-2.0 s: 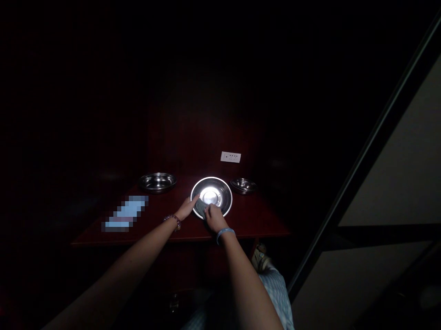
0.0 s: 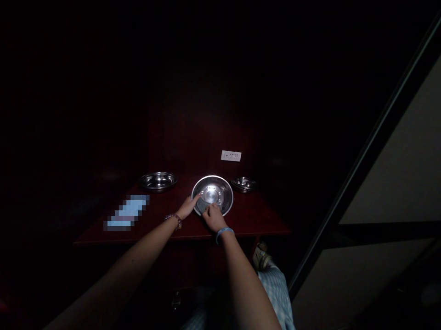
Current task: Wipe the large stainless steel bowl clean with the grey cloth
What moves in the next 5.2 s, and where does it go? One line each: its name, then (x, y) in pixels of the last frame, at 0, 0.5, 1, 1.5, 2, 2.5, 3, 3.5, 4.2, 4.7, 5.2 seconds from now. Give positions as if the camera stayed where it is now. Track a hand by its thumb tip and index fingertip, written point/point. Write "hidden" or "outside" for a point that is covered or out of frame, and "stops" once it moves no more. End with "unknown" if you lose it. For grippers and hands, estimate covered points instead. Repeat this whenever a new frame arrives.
grey cloth: (201, 206) (202, 205) (202, 204) (202, 204) (202, 205) (202, 205) (200, 205) (212, 208) (221, 204) (208, 208) (208, 208)
right hand: (205, 210)/(203, 211) (205, 208)/(203, 210) (204, 210)/(202, 211) (203, 210)/(201, 211) (203, 210)/(202, 211) (203, 211)/(201, 212) (199, 214)/(199, 201) (206, 221)/(203, 210) (209, 206)/(215, 210) (194, 218)/(196, 206) (194, 220)/(196, 204)

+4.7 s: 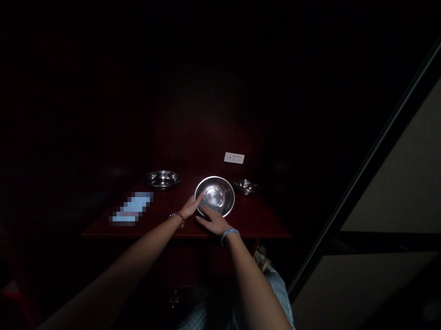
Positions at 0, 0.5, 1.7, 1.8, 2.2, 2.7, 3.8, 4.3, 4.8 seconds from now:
right hand: (195, 218)/(198, 206) (195, 219)/(198, 204) (200, 214)/(203, 215) (202, 215)/(204, 215) (207, 212)/(206, 214) (206, 208)/(207, 212) (209, 207)/(209, 210) stops

